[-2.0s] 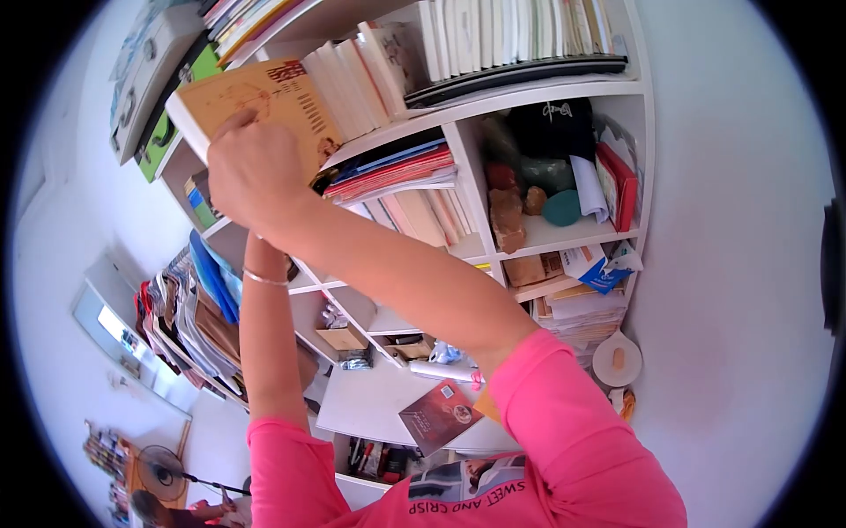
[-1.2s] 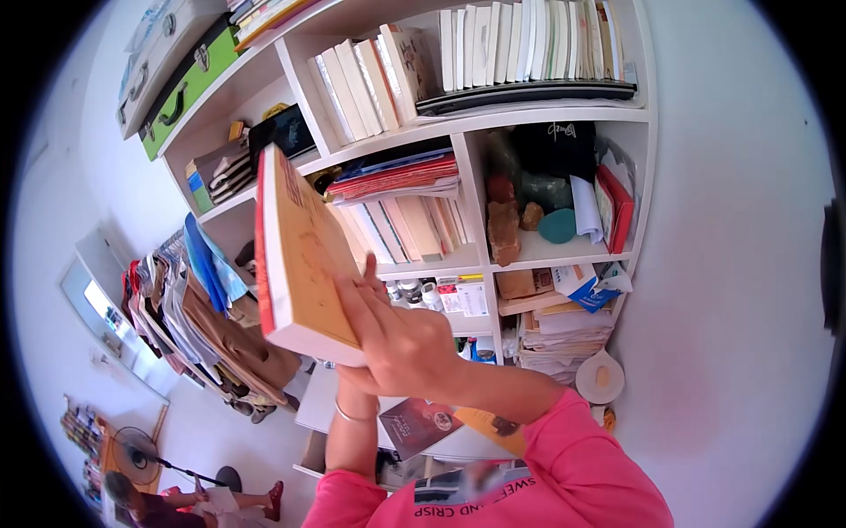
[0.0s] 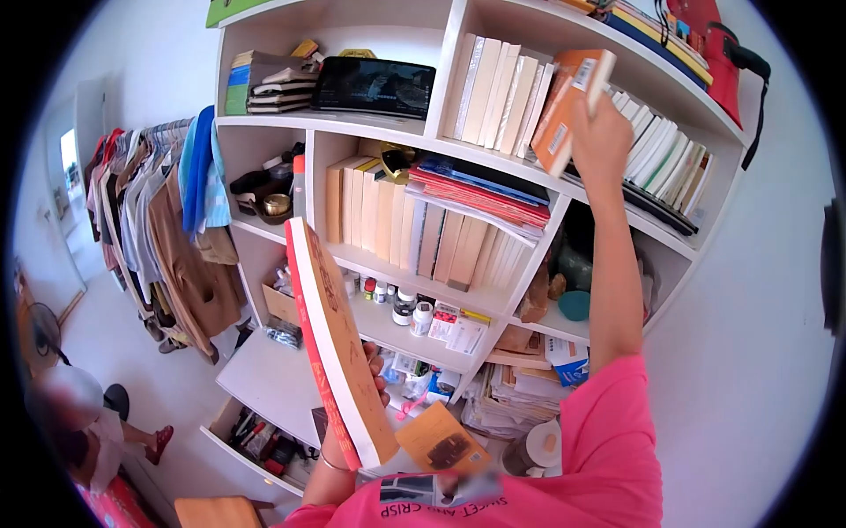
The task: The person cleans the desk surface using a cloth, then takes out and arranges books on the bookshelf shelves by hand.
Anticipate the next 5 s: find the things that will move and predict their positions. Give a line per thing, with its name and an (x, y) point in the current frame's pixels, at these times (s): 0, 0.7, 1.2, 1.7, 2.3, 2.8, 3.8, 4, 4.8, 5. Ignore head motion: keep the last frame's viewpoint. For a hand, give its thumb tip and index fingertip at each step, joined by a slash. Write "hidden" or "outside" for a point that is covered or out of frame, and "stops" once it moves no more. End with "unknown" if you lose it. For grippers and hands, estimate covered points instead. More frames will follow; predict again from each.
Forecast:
large red book with gold lettering: (316, 350) (297, 393) (276, 404) (287, 409) hidden hidden hidden hidden (333, 406) (279, 398)
thick tan-yellow book: (346, 343) (353, 387) (325, 409) (330, 415) hidden hidden hidden hidden (357, 408) (301, 403)
orange book with barcode: (568, 108) (378, 359) (364, 401) (366, 401) hidden hidden hidden hidden (373, 409) (316, 403)
pink book with white characters: hidden hidden hidden hidden (534, 268) (429, 437) stops
thin white book with small red mark: hidden hidden hidden hidden hidden hidden (524, 100) (524, 107) (575, 158) (581, 285)
bunch of cream paperbacks: (527, 106) (527, 106) (527, 106) (539, 115) hidden hidden (539, 118) stops
left hand: (326, 364)/(370, 348) (373, 377)/(407, 355) (345, 394)/(368, 383) (344, 402)/(366, 394) unknown
right hand: (577, 95)/(584, 105) (448, 455)/(435, 410) (582, 78)/(588, 79) (554, 90)/(564, 92) (683, 241)/(693, 208) (474, 432)/(473, 426) (542, 63)/(561, 70) (545, 102)/(569, 86) (652, 149)/(652, 134) (661, 331)/(668, 321)

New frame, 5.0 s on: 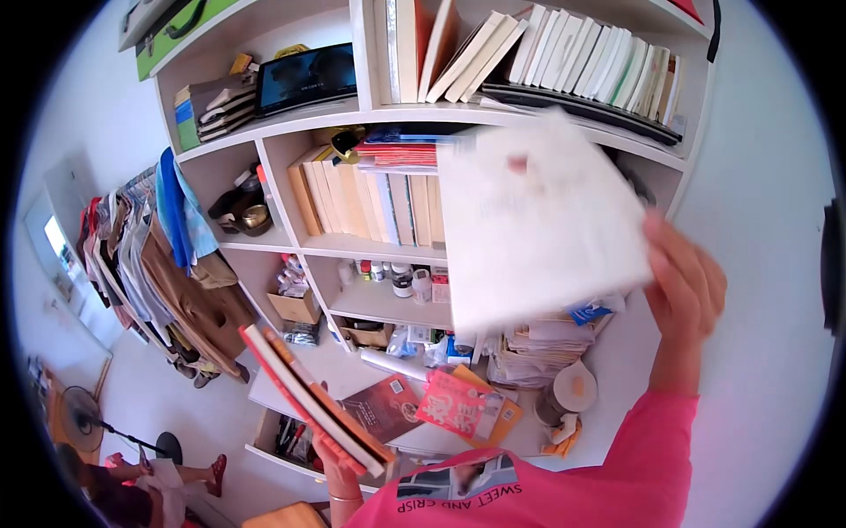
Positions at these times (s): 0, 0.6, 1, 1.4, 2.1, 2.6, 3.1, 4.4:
large red book with gold lettering: (297, 399) (288, 419) (362, 397) (404, 403) (428, 341) (525, 261) (549, 295) (563, 327)
thick tan-yellow book: (317, 399) (308, 416) (395, 377) (376, 416) (417, 405) stops
thin white book with small red mark: (542, 222) (459, 407) (476, 405) stops
bunch of cream paperbacks: (477, 58) (477, 58) (477, 58) (477, 58) (477, 58) (477, 58) (484, 43) (462, 44)
left hand: (303, 417)/(318, 390) (300, 427)/(318, 400) (356, 417)/(353, 407) (401, 420)/(381, 405) (368, 348)/(373, 338) (462, 66)/(380, 34) (491, 69)/(409, 27) (491, 54)/(416, 29)
right hand: (647, 257)/(650, 246) (501, 406)/(496, 401) (435, 393)/(418, 389) (431, 408)/(430, 390) (473, 366)/(475, 346) (560, 328)/(569, 314) (574, 346)/(581, 334) (595, 372)/(605, 356)

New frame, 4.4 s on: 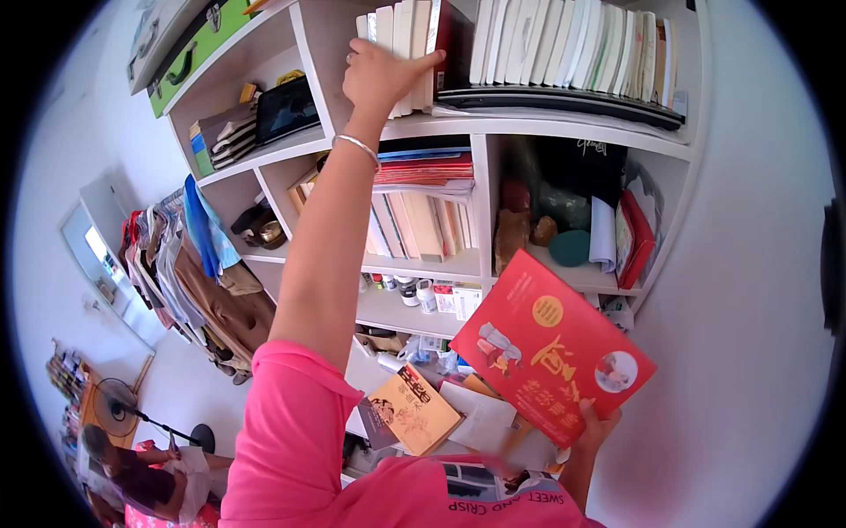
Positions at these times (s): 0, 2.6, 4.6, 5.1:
thick tan-yellow book: (414, 411) (407, 406) (322, 42) (322, 42)
orange book with barcode: hidden (379, 420) (407, 406) (407, 406)
bunch of cream paperbacks: (418, 53) (439, 86) hidden hidden
left hand: (442, 59)/(366, 49) (398, 115)/(367, 108) unknown
right hand: (582, 399)/(599, 381) (412, 445)/(405, 424) unknown

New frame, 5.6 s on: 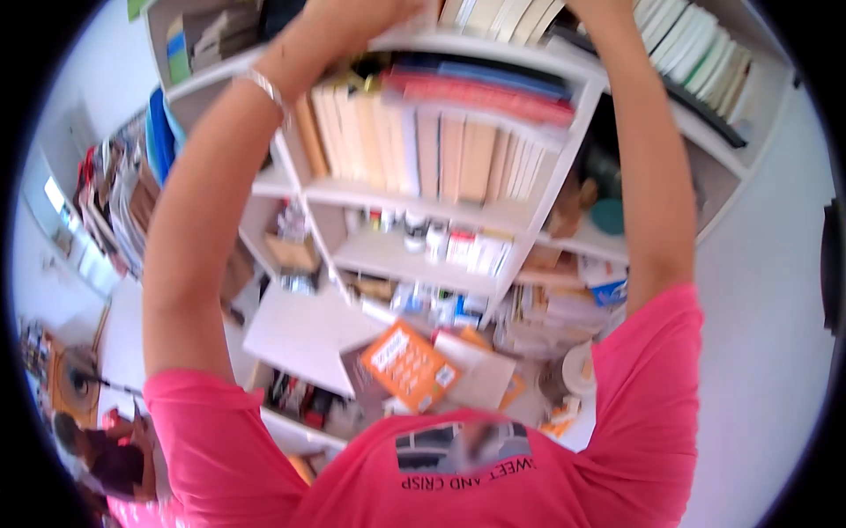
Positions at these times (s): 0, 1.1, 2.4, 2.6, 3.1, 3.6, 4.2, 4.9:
white book with black calligraphy: hidden outside outside outside outside outside (710, 48) (661, 190)
bunch of cream paperbacks: (524, 18) outside outside outside outside outside stops
left hand: (418, 0)/outside (479, 13)/outside (492, 2)/outside outside (494, 2)/outside (492, 2)/outside (581, 196)/(600, 24) (695, 73)/(766, 66)
right hand: outside (510, 10)/outside outside outside outside outside unknown

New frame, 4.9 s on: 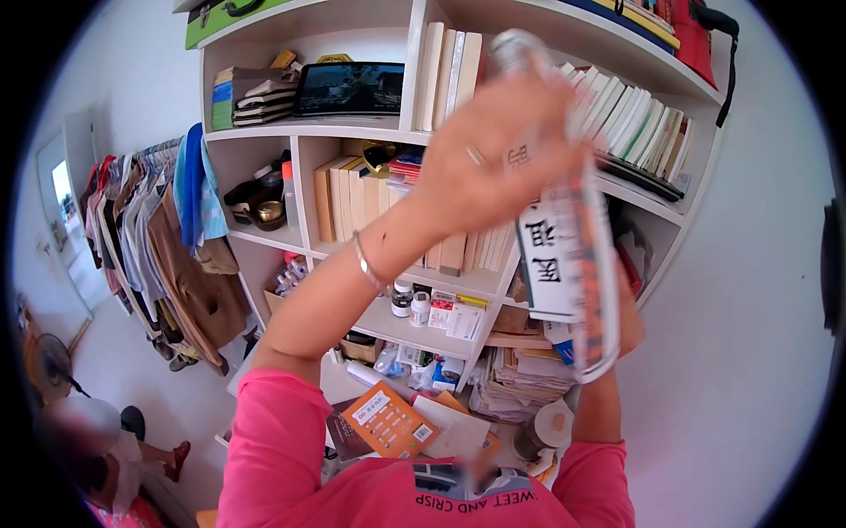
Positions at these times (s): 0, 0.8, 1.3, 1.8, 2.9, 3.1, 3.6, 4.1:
white book with black calligraphy: (562, 231) (590, 138) (537, 78) (558, 86) (513, 101) (492, 63) (488, 78) (483, 82)
bunch of cream paperbacks: (517, 108) (517, 108) (517, 108) (517, 108) (517, 108) (517, 108) (521, 98) (503, 92)
left hand: (555, 159)/(584, 141) (474, 82)/(475, 39) (478, 115)/(496, 73) (504, 118)/(514, 75) (467, 140)/(481, 96) (483, 138)/(496, 91) (480, 120)/(475, 98) (473, 123)/(465, 121)
right hand: (579, 287)/(598, 262) (614, 197)/(632, 186) (562, 62)/(575, 72) (576, 69)/(581, 71) (523, 88)/(535, 88) (484, 75)/(505, 79) (528, 96)/(539, 108) (483, 89)/(516, 79)

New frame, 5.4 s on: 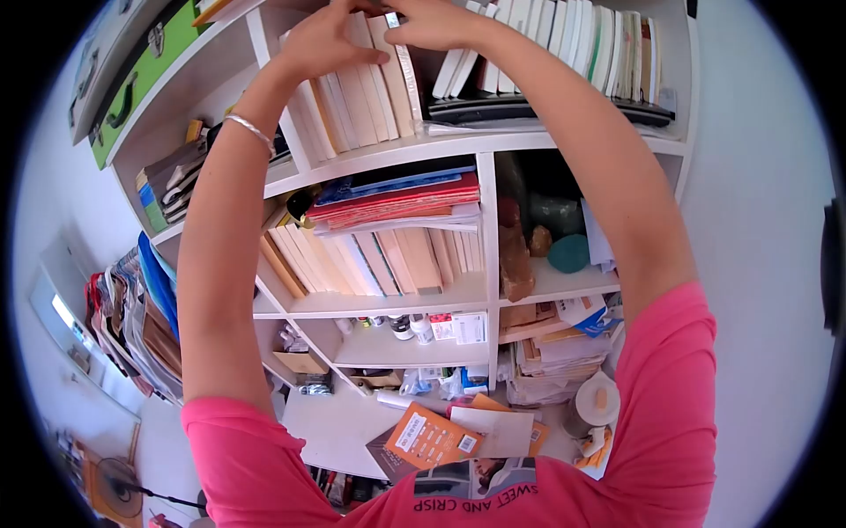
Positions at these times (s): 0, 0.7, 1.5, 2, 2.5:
left hand: (387, 56)/outside (372, 48)/(376, 3) (350, 56)/(359, 7) (425, 126)/(357, 24) (459, 212)/(402, 121)
right hand: (386, 38)/(381, 12) (372, 46)/(389, 16) (372, 46)/(399, 2) (364, 48)/(397, 19) (503, 215)/(543, 139)

